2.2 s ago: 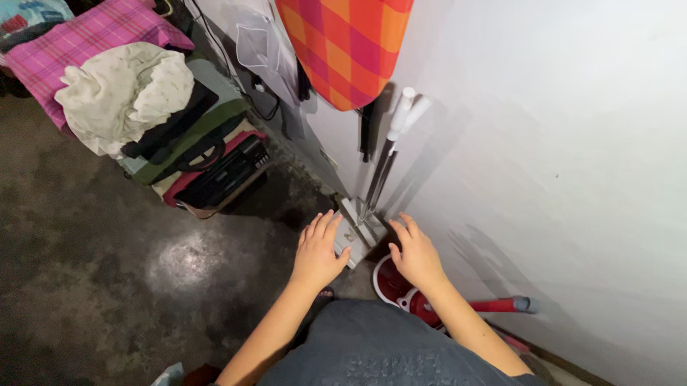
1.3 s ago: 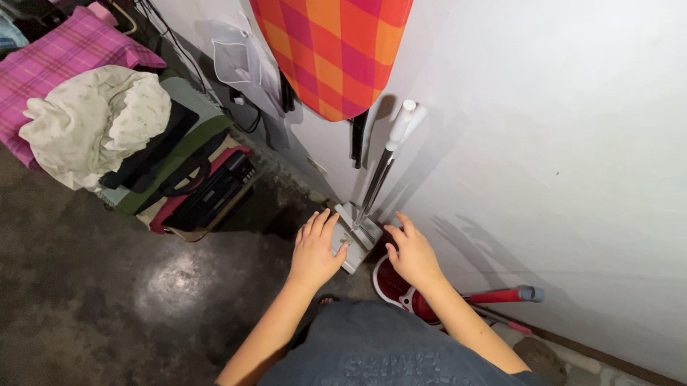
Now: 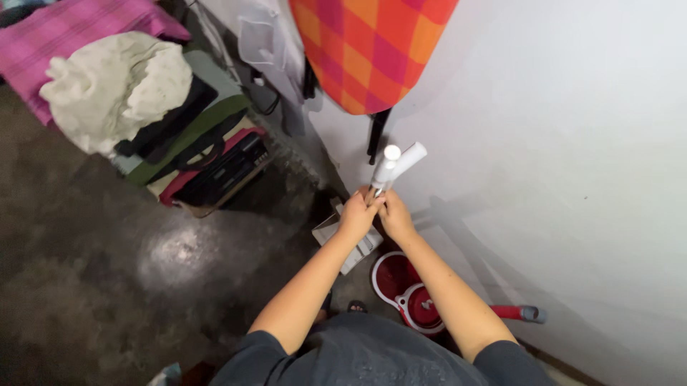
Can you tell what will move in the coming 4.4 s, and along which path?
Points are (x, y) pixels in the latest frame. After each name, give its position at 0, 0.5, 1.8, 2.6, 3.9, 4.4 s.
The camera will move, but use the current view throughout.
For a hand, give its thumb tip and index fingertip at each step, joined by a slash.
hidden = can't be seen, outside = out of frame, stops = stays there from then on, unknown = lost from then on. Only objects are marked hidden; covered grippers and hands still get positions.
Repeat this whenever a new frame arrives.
broom with metal pole and white grip: (370, 197) (245, 269) outside outside outside outside
gray long-handled dustpan: (346, 238) (286, 305) outside outside outside outside
left hand: (383, 198)/(377, 190) (280, 253)/(236, 249) outside outside outside outside
right hand: (377, 202)/(379, 197) (272, 270)/(273, 259) outside outside outside outside

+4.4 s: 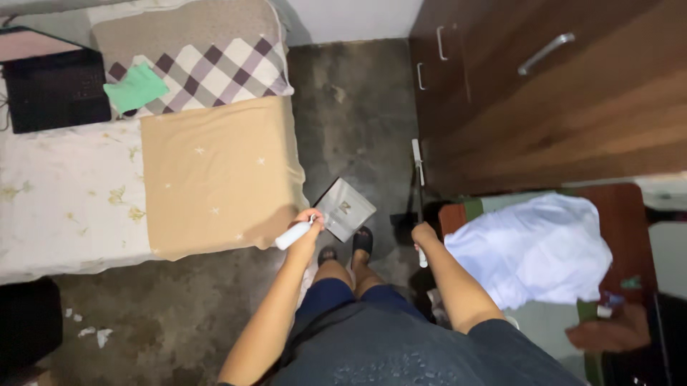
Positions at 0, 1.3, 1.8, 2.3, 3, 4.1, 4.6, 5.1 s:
broom with metal pole and white grip: (421, 206) (398, 173) (402, 127) (407, 61) (384, 88) (363, 111) (340, 125) (371, 167)
gray long-handled dustpan: (343, 209) (337, 162) (336, 108) (348, 62) (332, 90) (313, 129) (309, 136) (313, 159)
left hand: (321, 220)/(321, 217) (316, 176)/(317, 173) (323, 135)/(321, 131) (332, 100)/(331, 98) (315, 108)/(315, 106) (303, 154)/(303, 155) (308, 162)/(307, 160) (318, 186)/(311, 179)
right hand: (418, 232)/(416, 229) (399, 212)/(403, 202) (401, 158)/(400, 161) (423, 96)/(421, 83) (420, 110)/(410, 102) (418, 121)/(401, 114) (384, 138)/(363, 127) (426, 205)/(407, 185)

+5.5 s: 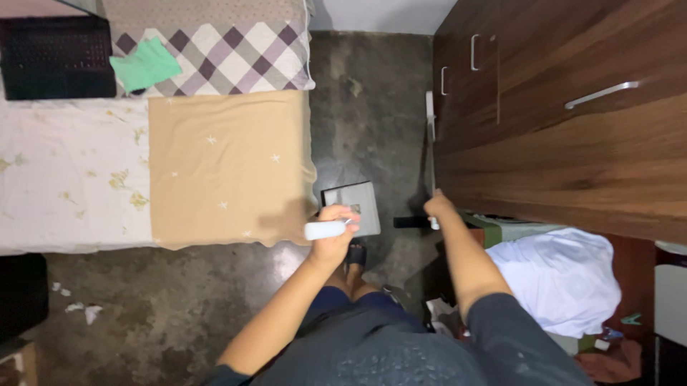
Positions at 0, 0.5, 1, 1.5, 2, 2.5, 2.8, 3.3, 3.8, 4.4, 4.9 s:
broom with metal pole and white grip: (433, 172) (376, 221) (422, 222) (378, 248) (380, 274) (365, 221) (346, 230) (365, 283) (349, 347) (372, 346) (378, 338)
gray long-handled dustpan: (352, 208) (369, 246) (385, 275) (357, 286) (315, 336) (328, 303) (333, 300) (320, 337) (276, 383) outside outside
left hand: (357, 226)/(347, 212) (351, 234)/(340, 238) (379, 269)/(347, 244) (359, 296)/(343, 270) (296, 325)/(282, 305) (309, 306)/(298, 292) (310, 308)/(297, 296) (293, 334)/(283, 319) (240, 372)/(236, 362) outside outside
right hand: (429, 206)/(432, 190) (408, 272)/(400, 243) (427, 264)/(428, 241) (399, 293)/(394, 264) (382, 331)/(388, 306) (378, 262)/(375, 239) (374, 258)/(365, 242) (398, 340)/(390, 310) outside/(365, 376) outside/(373, 363) (383, 383)/(384, 354)

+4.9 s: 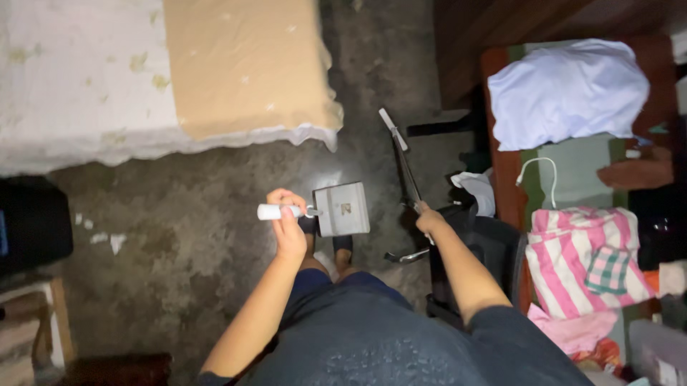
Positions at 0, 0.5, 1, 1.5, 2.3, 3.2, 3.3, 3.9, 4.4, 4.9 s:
broom with metal pole and white grip: (411, 180) (364, 223) (302, 189) (273, 238) (296, 249) (265, 244) (273, 228) (226, 196) (204, 208) (194, 243)
gray long-handled dustpan: (341, 209) (299, 242) (251, 260) (201, 293) (170, 325) (138, 356) (134, 346) (95, 269) (80, 285) (77, 326)
left hand: (287, 209)/(292, 198) (255, 248)/(262, 242) (206, 291)/(212, 281) (152, 338)/(172, 326) (133, 357)/(150, 348) (103, 375)/(117, 364) (99, 368)/(113, 357) (83, 335)/(97, 323) (84, 331)/(97, 321) (83, 350)/(90, 347)
right hand: (420, 220)/(418, 198) (388, 258)/(380, 231) (315, 220)/(310, 201) (316, 267)/(301, 242) (306, 290)/(304, 264) (291, 287)/(286, 259) (281, 271)/(283, 250) (241, 229)/(241, 201) (240, 239)/(226, 212) (244, 240)/(225, 229)

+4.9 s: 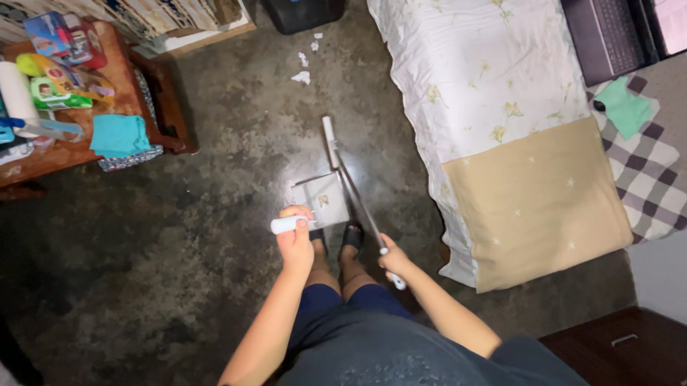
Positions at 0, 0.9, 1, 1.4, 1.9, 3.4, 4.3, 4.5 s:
broom with metal pole and white grip: (362, 206) (346, 200) (363, 206) (385, 176) (396, 132) (386, 112) (362, 62) (346, 87)
gray long-handled dustpan: (322, 200) (261, 191) (260, 184) (291, 147) (342, 112) (347, 85) (324, 81) (317, 93)
larger crumpled white paper scrap: (302, 77) (302, 77) (302, 77) (302, 77) (302, 77) (302, 77) (302, 77) (273, 126)
left hand: (303, 218)/(303, 216) (218, 204)/(228, 199) (221, 194)/(230, 189) (249, 168)/(258, 166) (297, 128)/(302, 130) (311, 127)/(312, 125) (325, 111)/(318, 120) (325, 118)/(313, 127)
right hand: (383, 263)/(382, 233) (346, 254)/(359, 229) (350, 257)/(365, 235) (355, 200)/(362, 196) (380, 169)/(398, 147) (436, 144)/(418, 126) (408, 69)/(381, 64) (413, 79)/(383, 75)

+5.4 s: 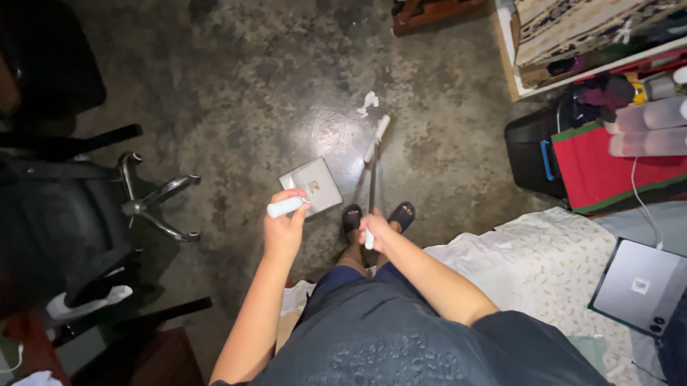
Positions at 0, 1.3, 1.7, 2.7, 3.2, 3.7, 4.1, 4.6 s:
broom with metal pole and white grip: (372, 188) (392, 168) (515, 154) (499, 115) (478, 76) (392, 108) (396, 121) (311, 113)
gray long-handled dustpan: (311, 187) (303, 196) (398, 157) (476, 91) (458, 68) (384, 88) (322, 97) (258, 129)
larger crumpled white paper scrap: (370, 100) (370, 100) (370, 100) (370, 100) (370, 100) (357, 79) (308, 67) (308, 67)
left hand: (308, 205)/(299, 197) (295, 194)/(288, 188) (370, 160)/(359, 154) (446, 106)/(437, 97) (415, 121)/(401, 112) (352, 125)/(336, 119) (296, 130)/(278, 126) (257, 167)/(240, 170)
right hand: (361, 225)/(370, 206) (390, 208)/(402, 189) (496, 196)/(509, 172) (507, 170)/(506, 144) (480, 121)/(484, 95) (415, 150)/(411, 128) (405, 173)/(410, 149) (303, 136)/(308, 134)

